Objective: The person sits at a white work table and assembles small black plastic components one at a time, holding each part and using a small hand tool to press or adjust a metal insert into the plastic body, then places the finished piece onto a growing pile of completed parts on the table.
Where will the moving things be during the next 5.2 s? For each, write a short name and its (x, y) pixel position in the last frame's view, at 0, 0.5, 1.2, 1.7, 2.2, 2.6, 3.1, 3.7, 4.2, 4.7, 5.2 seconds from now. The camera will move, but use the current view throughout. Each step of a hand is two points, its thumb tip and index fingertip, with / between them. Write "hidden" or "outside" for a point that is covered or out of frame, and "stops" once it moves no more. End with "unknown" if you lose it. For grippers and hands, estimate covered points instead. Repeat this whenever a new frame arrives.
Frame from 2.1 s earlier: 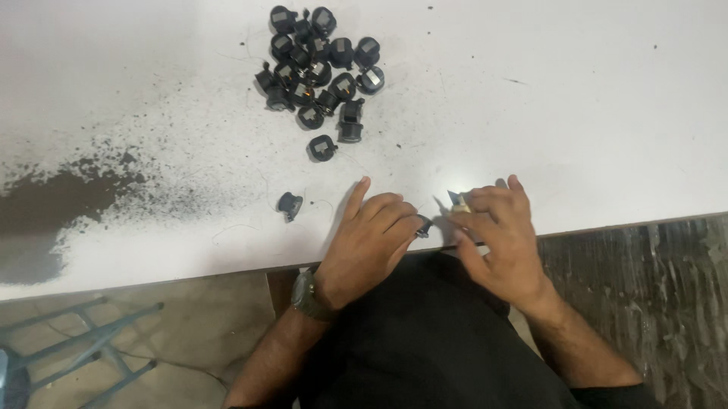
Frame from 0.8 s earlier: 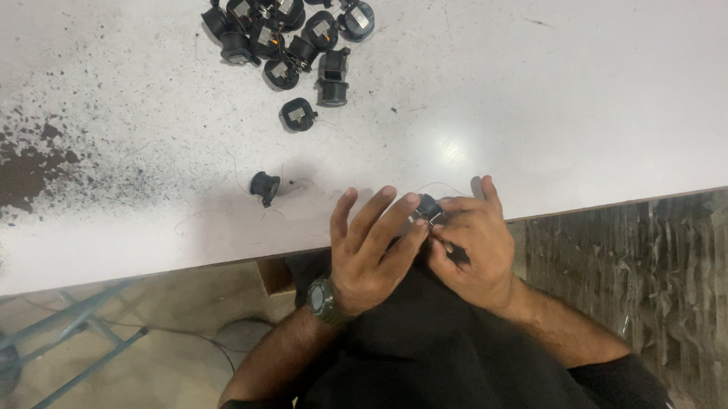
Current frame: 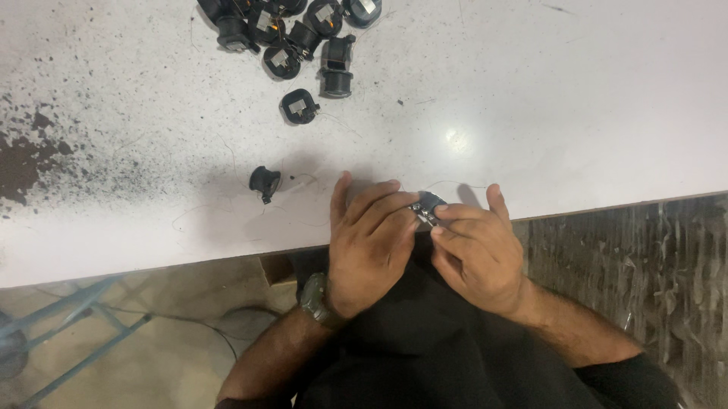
small blade tool with taped handle: (433, 227) (462, 193) (452, 195) (455, 191) (482, 201) (465, 228) (581, 177) (453, 162) (472, 202) (454, 222) (453, 227)
black plastic spool component: (429, 207) (432, 214) (436, 213) (435, 211) (443, 201) (449, 200) outside stops
black plastic spool component: (265, 182) (265, 182) (265, 182) (265, 182) (265, 182) (265, 182) (265, 182) (438, 190) stops
left hand: (413, 224)/(411, 218) (415, 202)/(410, 199) (421, 220)/(420, 213) (422, 220)/(422, 212) (426, 220)/(416, 211) (432, 217)/(421, 213) (294, 182)/(258, 149) (422, 213)/(425, 199) (420, 211)/(417, 204) (420, 211)/(417, 206) (416, 204)/(412, 201)
right hand: (438, 237)/(440, 234) (428, 225)/(444, 204) (429, 226)/(447, 206) (433, 223)/(449, 204) (462, 222)/(469, 210) (459, 226)/(464, 224) (565, 189)/(568, 189) (438, 212)/(445, 176) (453, 216)/(457, 208) (445, 219)/(450, 212) (441, 222)/(448, 215)

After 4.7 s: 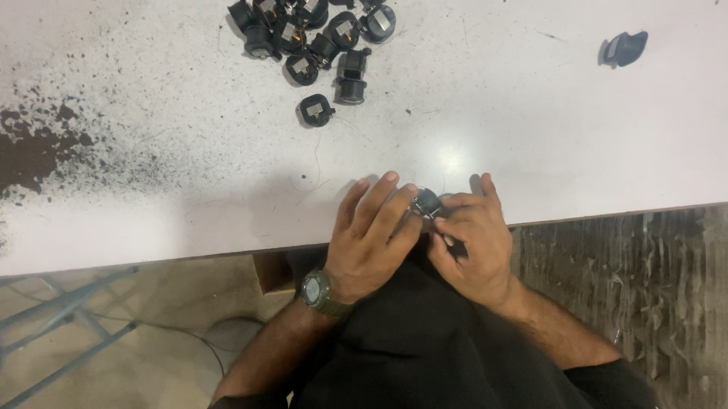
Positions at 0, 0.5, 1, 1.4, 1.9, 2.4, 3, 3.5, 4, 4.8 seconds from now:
small blade tool with taped handle: (444, 234) (443, 239) (428, 224) (456, 188) (445, 189) (441, 190) (447, 189) (466, 199) (443, 219) (506, 176)
black plastic spool component: (427, 203) (425, 203) (420, 201) (420, 195) (423, 207) (424, 209) (428, 207) (431, 200) (430, 201) (563, 92)
black plastic spool component: (315, 110) (315, 110) (315, 110) (315, 110) (315, 110) (315, 110) (315, 110) (315, 110) (315, 110) (308, 96)
left hand: (413, 223)/(410, 218) (409, 216)/(406, 213) (406, 220)/(403, 216) (398, 221)/(393, 169) (399, 214)/(398, 209) (406, 225)/(407, 217) (420, 228)/(423, 215) (413, 214)/(404, 209) (413, 215)/(406, 208) (331, 107)/(288, 79)
right hand: (435, 231)/(440, 225) (432, 234)/(438, 228) (430, 230)/(431, 229) (435, 218)/(443, 196) (433, 221)/(437, 199) (421, 225)/(433, 200) (428, 222)/(442, 201) (442, 220)/(449, 206) (438, 233)/(441, 224) (497, 184)/(525, 169)

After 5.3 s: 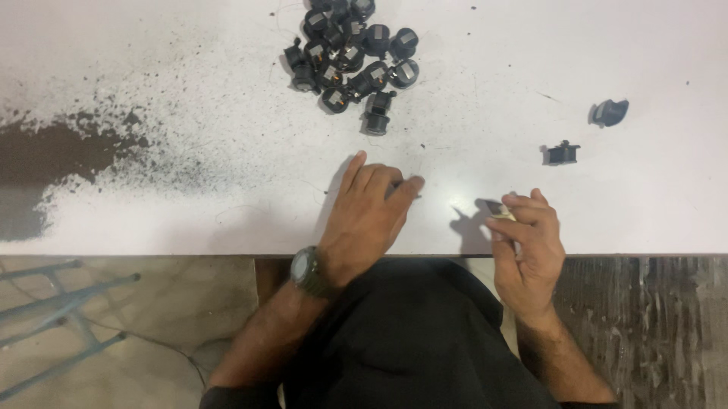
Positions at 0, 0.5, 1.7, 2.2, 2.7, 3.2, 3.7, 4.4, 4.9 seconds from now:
small blade tool with taped handle: (502, 212) (456, 212) (453, 257) (451, 258) (449, 263) (439, 243) (458, 204) (456, 212) (460, 215)
black plastic spool component: (395, 187) hidden (436, 221) (434, 222) (436, 226) (436, 226) (435, 221) (435, 227) (439, 228)
left hand: (407, 204)/(420, 176) (428, 253)/(452, 218) (419, 236)/(423, 230) (419, 239)/(421, 233) (421, 236)/(419, 230) (420, 239)/(423, 231) (418, 232)/(414, 201) (427, 241)/(426, 213) (425, 240)/(424, 235)
right hand: (495, 229)/(490, 222) (440, 250)/(450, 221) (442, 253)/(450, 245) (441, 253)/(447, 245) (442, 257)/(445, 251) (445, 253)/(445, 249) (435, 240)/(447, 212) (433, 241)/(445, 218) (435, 242)/(450, 221)

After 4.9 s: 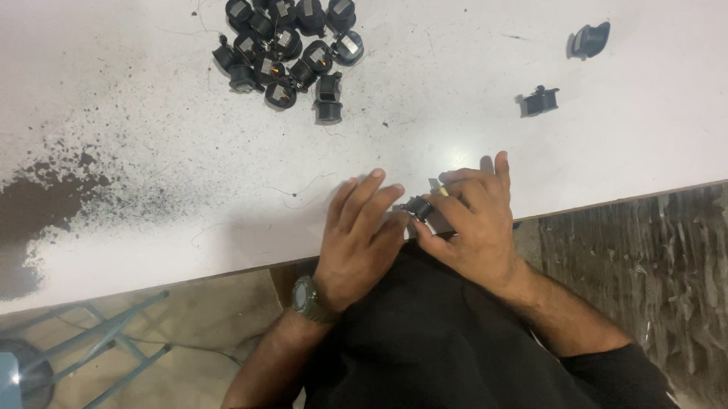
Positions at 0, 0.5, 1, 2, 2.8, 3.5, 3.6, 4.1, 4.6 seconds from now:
small blade tool with taped handle: (439, 189) (443, 182) (445, 233) (487, 181) (425, 165) (454, 191) (447, 215) (436, 233) (437, 238)
black plastic spool component: (417, 208) (421, 206) (426, 203) (509, 86) stops
black plastic spool component: (328, 111) (328, 111) (328, 111) (338, 110) (393, 200) (416, 198) stops
left hand: (404, 224)/(401, 220) (400, 212)/(394, 209) (413, 218)/(403, 216) (355, 121)/(330, 118) (391, 208)/(393, 182) (406, 219)/(402, 209) (408, 217)/(402, 206) (403, 218)/(403, 214) (402, 216)/(398, 214)
right hand: (418, 223)/(430, 198) (428, 223)/(436, 194) (441, 232)/(441, 223) (485, 187)/(495, 177) (413, 216)/(410, 181) (436, 219)/(439, 203) (432, 225)/(438, 215) (426, 226)/(429, 219) (428, 231)/(428, 225)

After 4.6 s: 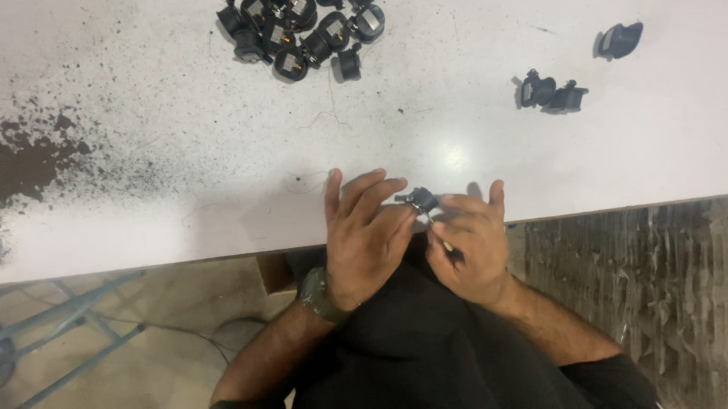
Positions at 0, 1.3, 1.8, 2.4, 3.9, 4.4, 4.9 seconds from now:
small blade tool with taped handle: (444, 242) (442, 185) (445, 186) (455, 181) (426, 163) (437, 170) (432, 224)
black plastic spool component: (423, 200) (422, 204) (425, 207) (427, 203) (547, 13) stops
black plastic spool component: (348, 65) (348, 65) (348, 65) (348, 65) (404, 191) stops
left hand: (409, 217)/(405, 215) (400, 218)/(400, 212) (407, 207)/(405, 200) (405, 210)/(396, 209) (395, 207)/(398, 175) (396, 213)/(393, 202) (399, 211)/(395, 202)
right hand: (434, 234)/(436, 229) (420, 218)/(432, 193) (426, 220)/(432, 194) (435, 220)/(445, 197) (414, 212)/(418, 177) (412, 206)/(425, 181) (422, 220)/(426, 214)

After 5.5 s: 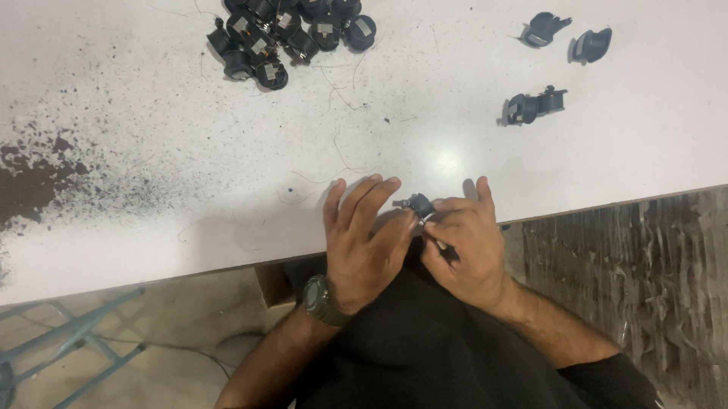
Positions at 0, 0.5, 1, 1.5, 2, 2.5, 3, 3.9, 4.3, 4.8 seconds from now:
small blade tool with taped handle: (438, 241) (426, 227) (421, 222) (434, 184) (432, 197) (448, 197) (441, 238) (500, 172) (439, 188) (428, 182)
black plastic spool component: (419, 206) (417, 204) (417, 205) (413, 203) (414, 216) (419, 209) (420, 210) (504, 111) stops
black plastic spool component: (361, 32) (361, 32) (361, 32) (361, 32) (361, 32) (361, 32) (361, 32) (375, 149) (381, 199) (401, 204)
left hand: (409, 221)/(407, 217) (403, 219)/(404, 216) (400, 223)/(403, 220) (392, 216)/(390, 210) (404, 218)/(398, 209) (403, 224)/(394, 220) (407, 226)/(397, 224) (394, 27)/outside (401, 201)/(372, 183) (404, 231)/(392, 181)
right hand: (429, 237)/(431, 231) (428, 235)/(427, 233) (430, 230)/(423, 227) (417, 218)/(427, 192) (417, 229)/(427, 206) (430, 226)/(437, 207) (431, 233)/(435, 226) (495, 179)/(504, 167) (444, 217)/(430, 199) (415, 218)/(418, 195)

